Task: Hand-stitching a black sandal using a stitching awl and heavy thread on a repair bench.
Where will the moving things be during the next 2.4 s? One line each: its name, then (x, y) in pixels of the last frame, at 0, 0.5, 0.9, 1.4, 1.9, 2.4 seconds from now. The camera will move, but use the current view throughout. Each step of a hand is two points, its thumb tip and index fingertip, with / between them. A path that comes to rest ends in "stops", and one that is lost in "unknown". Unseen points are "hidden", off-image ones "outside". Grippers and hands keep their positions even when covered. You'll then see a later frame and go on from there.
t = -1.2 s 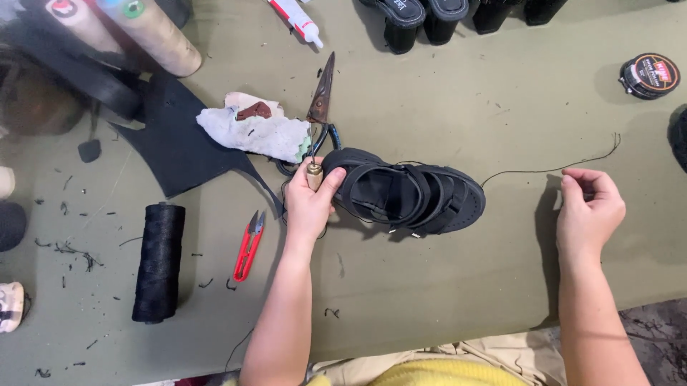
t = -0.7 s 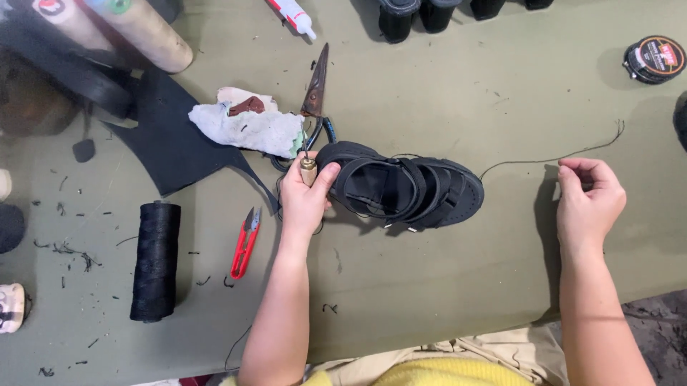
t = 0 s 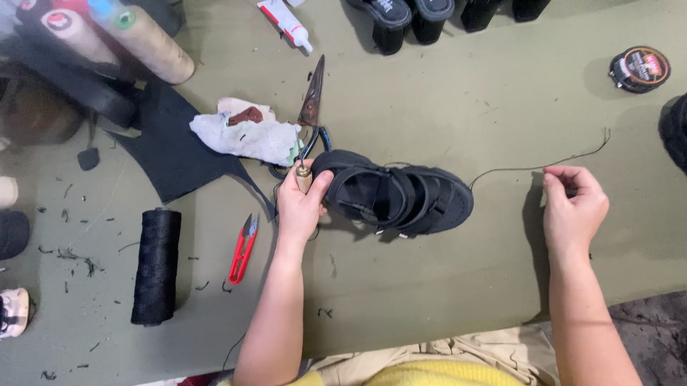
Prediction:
wooden-handled stitching awl: (304, 177) (304, 177) (305, 179) (306, 176) (310, 183) (272, 178)
left hand: (328, 174)/(320, 171) (325, 178)/(320, 164) (322, 187)/(318, 159) (322, 187)/(321, 158) (328, 188)/(331, 167) (295, 179)/(281, 149)

